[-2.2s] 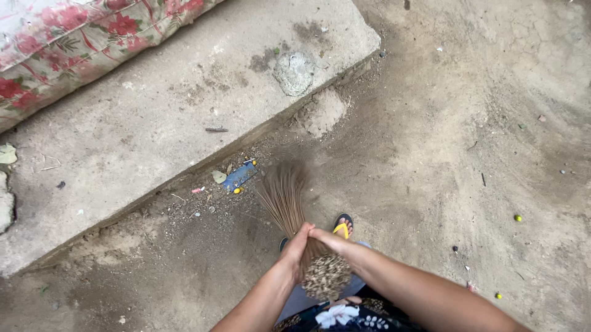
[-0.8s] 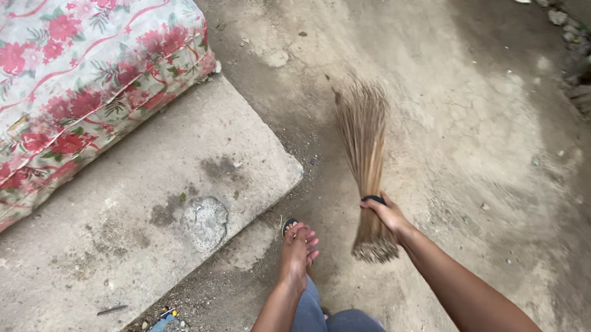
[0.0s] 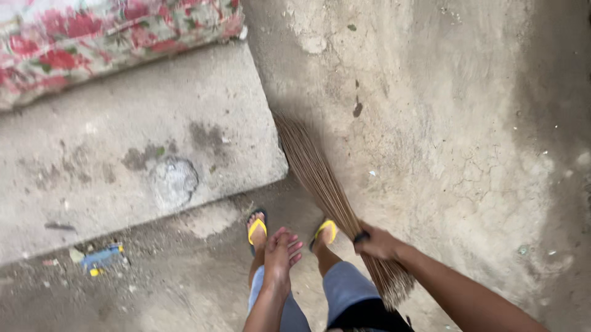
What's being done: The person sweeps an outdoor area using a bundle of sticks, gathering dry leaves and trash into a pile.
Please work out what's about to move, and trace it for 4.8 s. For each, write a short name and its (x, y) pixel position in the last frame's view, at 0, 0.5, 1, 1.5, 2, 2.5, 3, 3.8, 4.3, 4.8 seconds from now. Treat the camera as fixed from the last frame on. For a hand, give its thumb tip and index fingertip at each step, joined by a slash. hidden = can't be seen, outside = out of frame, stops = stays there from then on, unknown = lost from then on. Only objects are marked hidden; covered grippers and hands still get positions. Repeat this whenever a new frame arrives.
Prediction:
stick broom with black band: (340, 207) (352, 206) (354, 299) outside outside outside outside outside outside outside
left hand: (287, 234)/(287, 229) (301, 253)/(301, 247) (251, 290)/(254, 281) (234, 329)/(238, 319) outside outside outside outside outside outside
right hand: (355, 250)/(357, 216) (367, 257)/(379, 225) outside/(380, 318) outside outside outside outside outside outside outside

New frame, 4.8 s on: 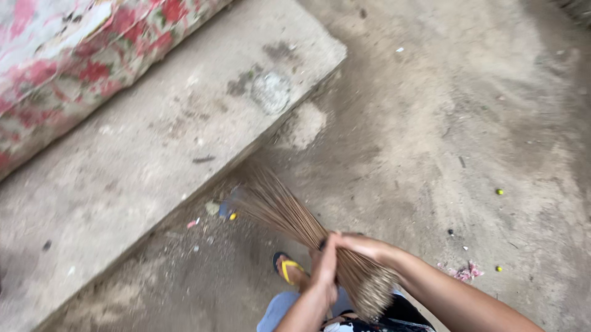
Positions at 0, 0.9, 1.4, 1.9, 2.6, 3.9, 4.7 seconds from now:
stick broom with black band: (307, 231) (466, 109) (454, 17) outside outside outside outside
left hand: (335, 234)/(327, 242) (390, 103)/(389, 102) (380, 26)/(380, 29) outside outside outside outside
right hand: (336, 240)/(334, 251) (487, 115)/(473, 135) (478, 15)/(465, 35) outside outside outside outside

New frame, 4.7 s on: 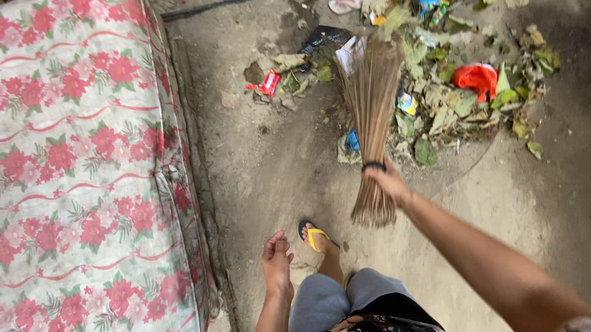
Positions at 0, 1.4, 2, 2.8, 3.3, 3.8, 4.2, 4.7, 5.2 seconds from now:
stick broom with black band: (373, 136) (283, 62) (240, 18) outside outside (286, 32) (295, 7) outside outside
black plastic bag: (323, 42) (323, 42) (323, 42) (323, 42) outside outside stops
pile of dry leaves and litter: (429, 83) (416, 60) (416, 60) (416, 60) outside (433, 42) stops
left hand: (282, 238)/(283, 233) (243, 111)/(246, 110) (236, 23)/(238, 28) outside outside/(288, 4) (287, 43)/(284, 52) outside outside outside
right hand: (363, 175)/(374, 158) (295, 69)/(294, 89) (254, 19)/(251, 39) outside outside outside/(270, 32) (308, 27)/(299, 45) (310, 3)/(305, 24) outside

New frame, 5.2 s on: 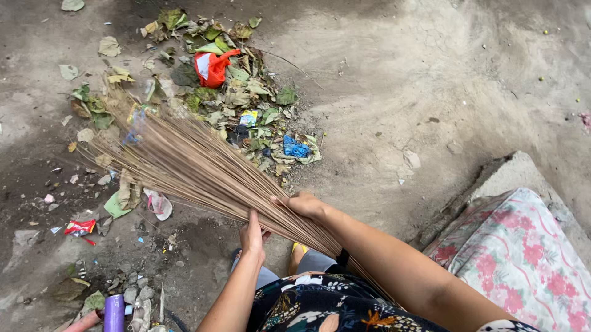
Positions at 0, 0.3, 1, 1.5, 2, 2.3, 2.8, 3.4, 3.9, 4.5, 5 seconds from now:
stick broom with black band: (268, 203) (268, 210) (271, 207) (276, 210) (281, 204) (274, 209) (267, 230) (255, 226) (323, 212) (217, 213) (272, 218)
black plastic bag: (180, 133) (180, 133) (180, 133) (180, 133) (180, 133) (180, 133) (180, 133) (180, 133) (180, 133) (180, 133) (146, 123)
pile of dry leaves and litter: (208, 101) (208, 101) (208, 101) (208, 101) (208, 101) (208, 101) (208, 101) (208, 101) (208, 101) (184, 100) (156, 94)
left hand: (252, 209)/(264, 214) (246, 219)/(255, 225) (264, 218)/(265, 243) (267, 225)/(283, 228) (274, 217)/(281, 223) (277, 221)/(285, 226) (271, 223)/(277, 235) (269, 224)/(274, 238) (276, 208)/(267, 199) (181, 258)/(178, 254) (208, 232)/(211, 230)
right hand: (276, 198)/(291, 208) (300, 185)/(308, 197) (310, 191)/(319, 199) (300, 207)/(304, 212) (314, 178)/(309, 206) (303, 199)/(309, 207) (308, 226)/(312, 226) (324, 241)/(326, 232) (356, 238)/(355, 244) (214, 234)/(213, 240) (287, 247)/(287, 255)

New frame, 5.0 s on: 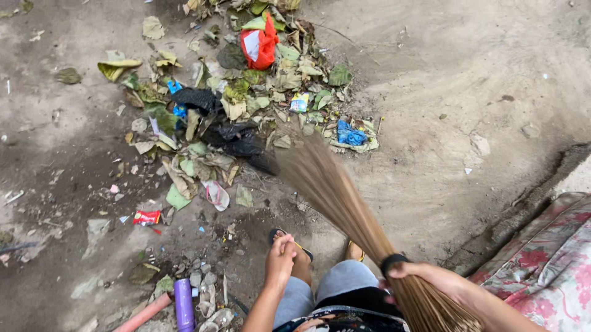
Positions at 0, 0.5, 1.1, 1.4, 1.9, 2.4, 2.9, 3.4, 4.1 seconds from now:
stick broom with black band: (365, 232) (297, 247) (339, 216) (345, 218) (387, 197) (435, 165) (402, 147) (318, 150) (360, 135)
black plastic bag: (217, 124) (222, 127) (222, 127) (222, 127) (222, 127) (222, 127) (222, 127) (222, 127) (83, 102)
crumpled blue plastic wrapper: (350, 134) (350, 134) (350, 134) (350, 134) (350, 134) (350, 134) (302, 87) (293, 77) (150, 61)
pile of dry leaves and litter: (235, 97) (241, 96) (241, 96) (241, 96) (241, 96) (241, 96) (296, 55) (258, 64) (218, 54)
left hand: (290, 241)/(291, 238) (288, 244)/(274, 242) (357, 233)/(355, 239) (363, 231)/(361, 240) (408, 208)/(406, 219) (443, 166)/(437, 185) (466, 157)/(415, 172) (326, 151)/(325, 160) (372, 129)/(359, 147)
right hand: (391, 269)/(384, 273) (328, 270)/(327, 286) (385, 231)/(381, 239) (398, 252)/(386, 254) (466, 190)/(452, 197) (431, 181)/(415, 196) (443, 178)/(427, 192) (322, 160)/(312, 174) (367, 155)/(354, 170)

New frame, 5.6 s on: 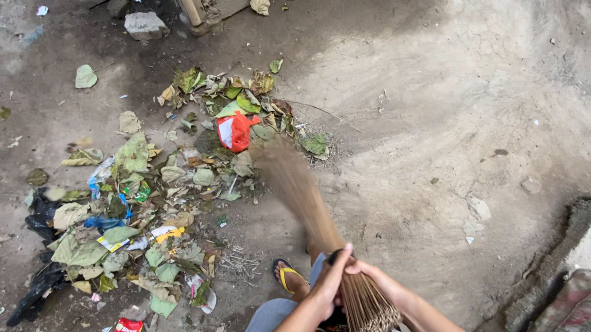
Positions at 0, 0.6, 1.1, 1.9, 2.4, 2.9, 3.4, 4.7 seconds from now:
stick broom with black band: (321, 231) (272, 176) (347, 165) (292, 198) (211, 215) (240, 183) (350, 132) (120, 74)
red-orange plastic bag: (236, 131) (194, 125) (101, 112) (101, 112) (101, 112) (101, 112) (101, 112) (35, 91)
pile of dry leaves and litter: (166, 189) (165, 159) (133, 183) (133, 183) (117, 182) (109, 167) (123, 139) (57, 98)
left hand: (352, 249)/(348, 264) (307, 185)/(287, 198) (356, 173)/(357, 184) (288, 201)/(291, 212) (253, 210)/(228, 235) (287, 185)/(258, 208) (264, 154)/(257, 168) (171, 55)/(155, 93)
right hand: (353, 267)/(339, 281) (305, 188)/(300, 203) (351, 187)/(338, 199) (294, 217)/(285, 229) (253, 228)/(252, 243) (279, 191)/(276, 210) (338, 137)/(323, 148) (179, 82)/(186, 99)

